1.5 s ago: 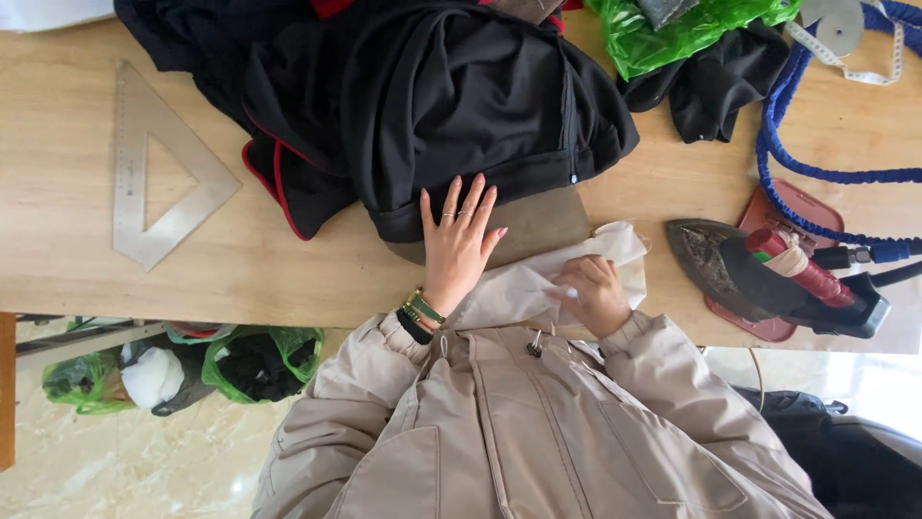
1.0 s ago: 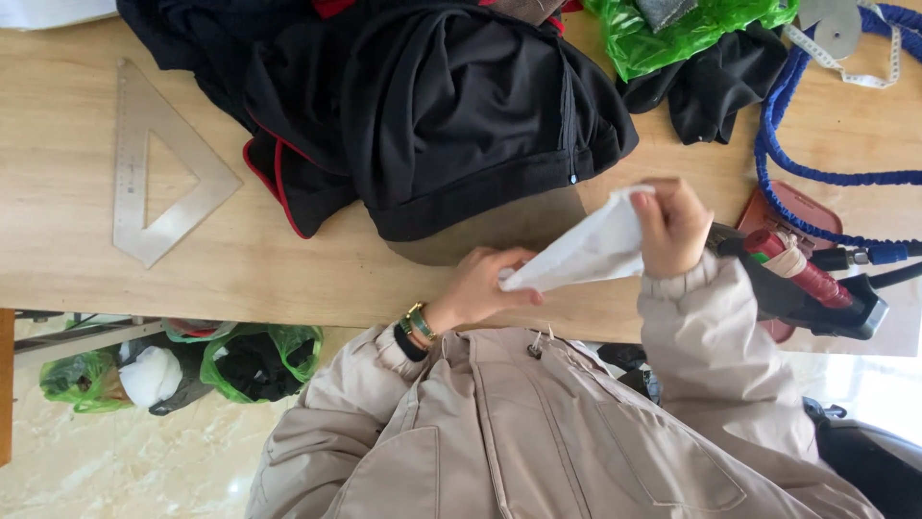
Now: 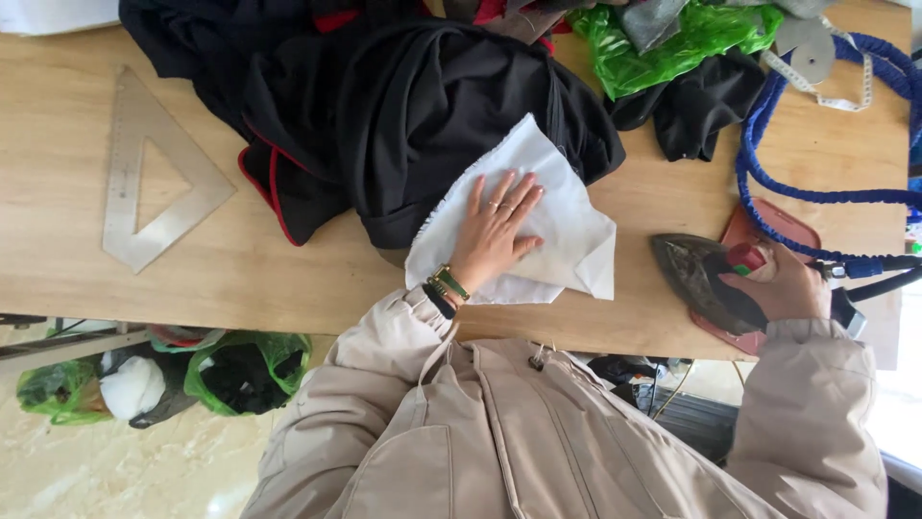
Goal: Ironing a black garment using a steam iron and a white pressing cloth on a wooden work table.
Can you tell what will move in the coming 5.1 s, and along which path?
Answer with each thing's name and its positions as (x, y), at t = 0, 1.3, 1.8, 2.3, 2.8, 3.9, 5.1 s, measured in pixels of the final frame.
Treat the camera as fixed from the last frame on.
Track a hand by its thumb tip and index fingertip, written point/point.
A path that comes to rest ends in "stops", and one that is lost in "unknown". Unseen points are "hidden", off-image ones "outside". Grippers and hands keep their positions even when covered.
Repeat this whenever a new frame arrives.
white pressing cloth: (536, 223) (500, 257) stops
steam iron with red handle: (738, 284) (494, 201) (498, 203) (497, 204) (498, 205) (501, 204) (501, 213)
left hand: (543, 238)/(541, 185) (398, 228)/(386, 207) (393, 233)/(390, 217) (397, 236)/(398, 229) (402, 241)/(407, 237) (406, 240)/(408, 238) (397, 239)/(403, 244)
right hand: (721, 276)/(753, 252) (502, 197)/(529, 160) (508, 194)/(535, 154) (507, 187)/(538, 154) (495, 198)/(526, 159) (504, 217)/(529, 172) (517, 203)/(545, 163)

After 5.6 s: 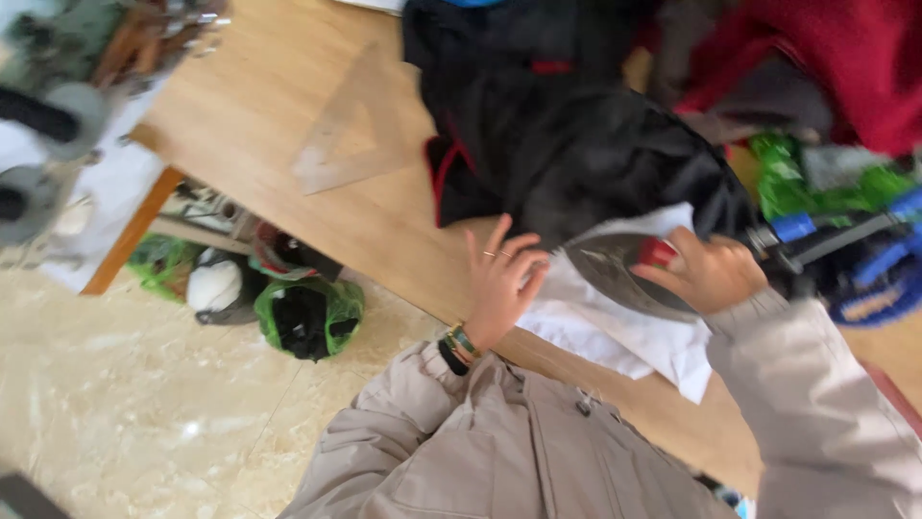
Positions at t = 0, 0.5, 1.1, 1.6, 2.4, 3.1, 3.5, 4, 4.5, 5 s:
white pressing cloth: (612, 314) (612, 314) (680, 320) (627, 377) (616, 369) stops
steam iron with red handle: (655, 271) (773, 343) (878, 438) (843, 437) stops
black garment with red trim: (583, 151) (583, 151) (583, 151) (583, 151) (599, 185) (578, 179) (608, 117) (611, 178) (612, 190) (612, 190)
left hand: (543, 265)/(545, 264) (556, 280)/(546, 249) (637, 377)/(640, 374) (594, 299)/(603, 255) (591, 264)/(604, 216) (474, 231)/(486, 210) (461, 136)/(487, 114) (508, 225)/(548, 217) (557, 270)/(561, 250) (574, 275)/(576, 228)
right hand: (639, 274)/(680, 252) (752, 325)/(754, 315) (811, 391)/(850, 370) (663, 386)/(680, 338) (646, 269)/(630, 266) (652, 275)/(659, 228) (816, 72)/(798, 62) (724, 253)/(739, 221) (725, 290)/(733, 257) (687, 280)/(699, 250)

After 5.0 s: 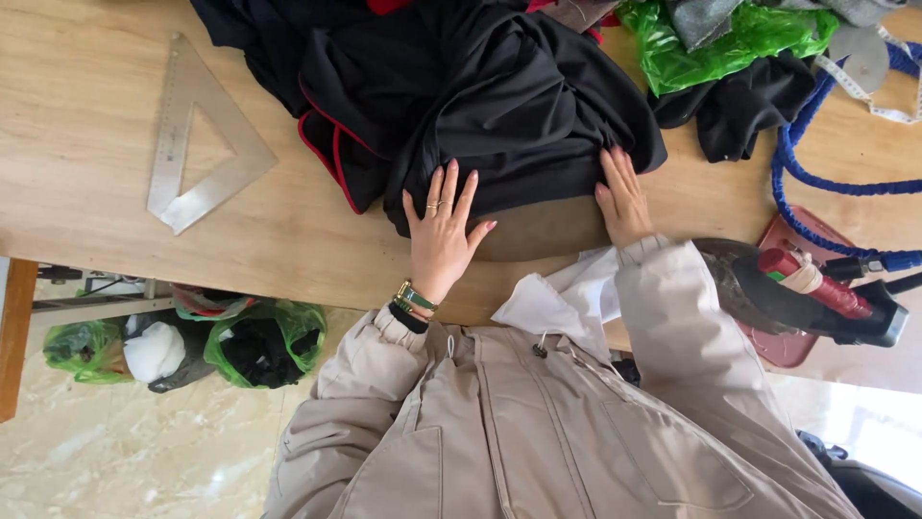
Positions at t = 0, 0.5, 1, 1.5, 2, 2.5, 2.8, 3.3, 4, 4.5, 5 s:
white pressing cloth: (565, 300) (589, 289) (562, 281) (551, 274) (551, 281) (560, 284) (555, 286) (594, 272) (552, 208) (542, 205) (528, 243)
steam iron with red handle: (792, 291) (792, 291) (792, 291) (792, 291) (792, 291) (792, 291) (792, 291) (792, 291) (757, 284) (707, 259) (524, 210)
black garment with red trim: (497, 123) (459, 123) stops
left hand: (492, 222)/(476, 175) (548, 266)/(542, 222) (530, 256)/(533, 253) (534, 276)/(535, 274) (536, 278)/(535, 261) (545, 283)/(546, 246) (519, 259)/(525, 255) (501, 305)/(500, 298) (525, 250)/(520, 203) (483, 237)/(465, 201) (437, 218)/(427, 194)
right hand: (602, 186)/(604, 153) (562, 301)/(561, 288) (570, 299)/(572, 264) (543, 282)/(546, 248) (550, 280)/(552, 255) (554, 276)/(564, 276) (580, 255)/(574, 243) (715, 244)/(702, 233) (725, 266)/(769, 203) (708, 247)/(736, 212) (511, 209)/(547, 180)

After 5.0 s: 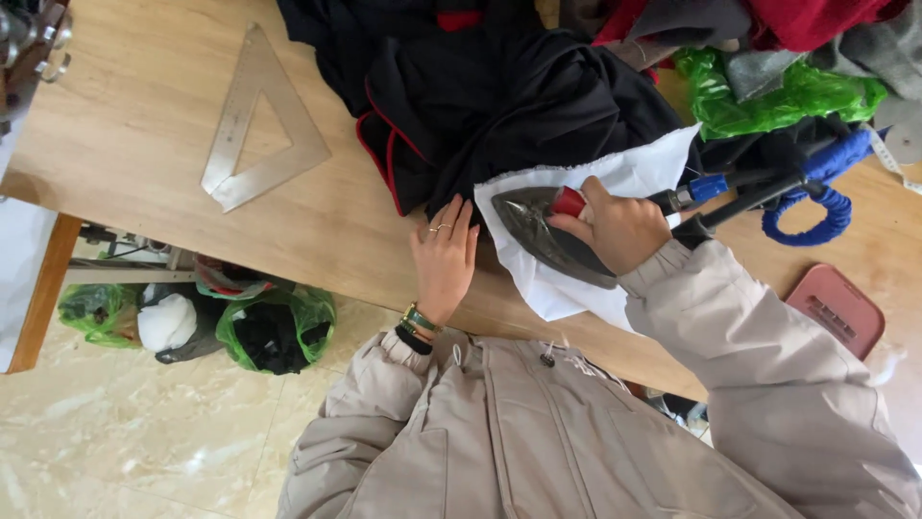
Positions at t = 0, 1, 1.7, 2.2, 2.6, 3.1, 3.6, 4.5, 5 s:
steam iron with red handle: (583, 231) (563, 251) (568, 252) (567, 253) (565, 252) (571, 250) (591, 237) (562, 255) (564, 255)
left hand: (478, 228)/(471, 204) (466, 238)/(466, 223) (471, 237)/(474, 230) (472, 238)/(474, 235) (472, 238)/(474, 236) (476, 239)/(479, 234) (475, 240)/(480, 234) (471, 241)/(476, 235) (478, 248)/(482, 244)
right hand: (552, 228)/(591, 205) (572, 226)/(607, 193) (571, 223)/(610, 197) (569, 225)/(609, 198) (568, 230)/(608, 195) (560, 230)/(604, 206) (561, 235)/(592, 211) (567, 231)/(607, 204) (560, 233)/(602, 210)

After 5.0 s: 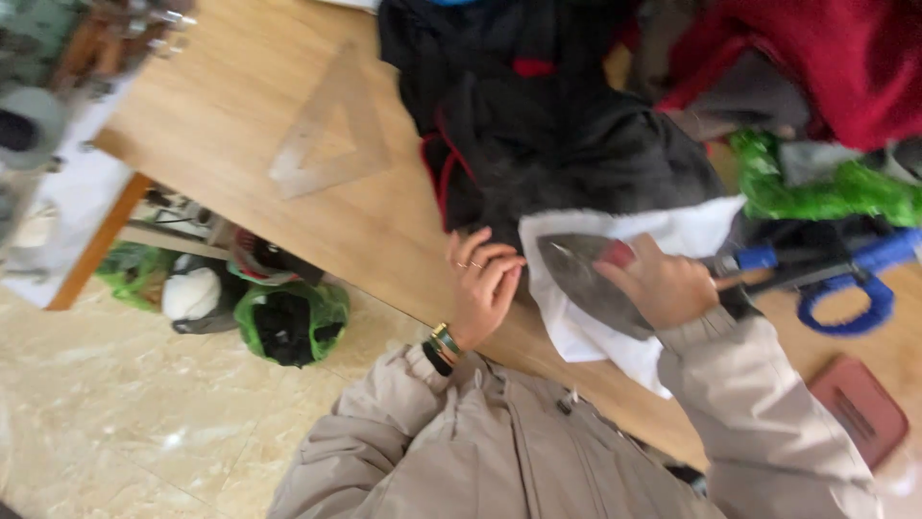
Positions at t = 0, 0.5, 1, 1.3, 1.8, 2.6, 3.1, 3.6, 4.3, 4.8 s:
white pressing cloth: (591, 310) (591, 310) (634, 278) (658, 283) (693, 326) (778, 258) stops
steam iron with red handle: (619, 278) (695, 278) (822, 411) (833, 420) (879, 437) stops
black garment with red trim: (576, 156) (576, 156) (576, 156) (576, 156) (576, 156) (590, 175) (606, 171) (589, 164) (567, 132) (600, 175)
left hand: (520, 266)/(524, 263) (560, 282)/(556, 266) (569, 292)/(559, 284) (607, 336)/(601, 334) (607, 351)/(624, 314) (513, 254)/(536, 230) (513, 159)/(519, 138) (500, 138)/(501, 117) (631, 89)/(681, 61) (576, 222)/(596, 194)
right hand: (598, 268)/(644, 253) (644, 273)/(685, 264) (808, 380)/(822, 382) (807, 395)/(836, 393) (724, 355)/(757, 331) (681, 271)/(676, 244) (757, 190)/(763, 184) (741, 191)/(743, 192) (466, 278)/(470, 235) (667, 308)/(668, 290)

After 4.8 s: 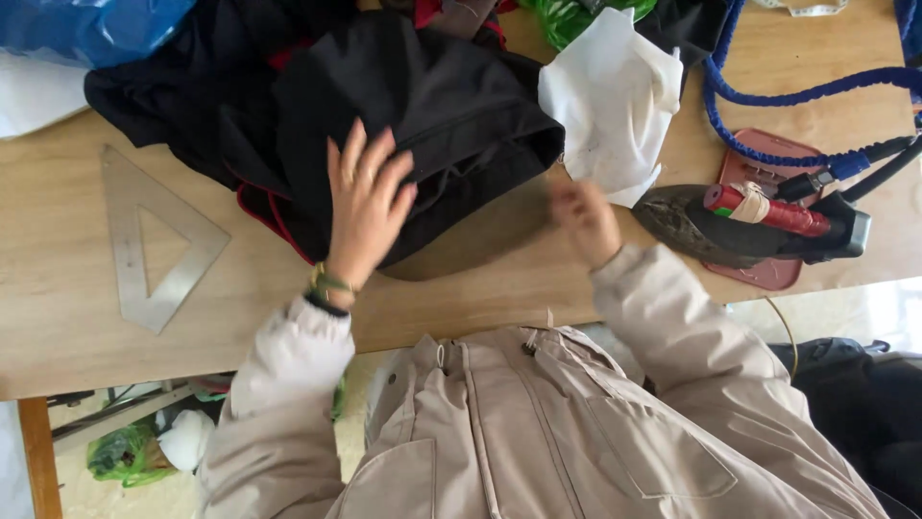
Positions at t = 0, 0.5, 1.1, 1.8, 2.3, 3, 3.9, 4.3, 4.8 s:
white pressing cloth: (611, 104) (611, 104) (611, 104) (611, 104) (611, 104) (580, 109) (650, 109) (526, 230) (516, 228)
left hand: (422, 190)/(418, 154) (417, 257)/(396, 214) (405, 210)/(410, 237) (438, 245)/(423, 208) (477, 231)/(461, 193) (493, 238)/(469, 194) (485, 224)/(466, 180) (466, 233)/(475, 222) (454, 247)/(465, 252)
right hand: (559, 205)/(551, 188) (542, 190)/(563, 156) (579, 97)/(585, 103) (517, 194)/(509, 158) (518, 206)/(508, 164) (604, 98)/(614, 76) (712, 106)/(741, 96) (507, 320)/(511, 268) (554, 188)/(578, 158)

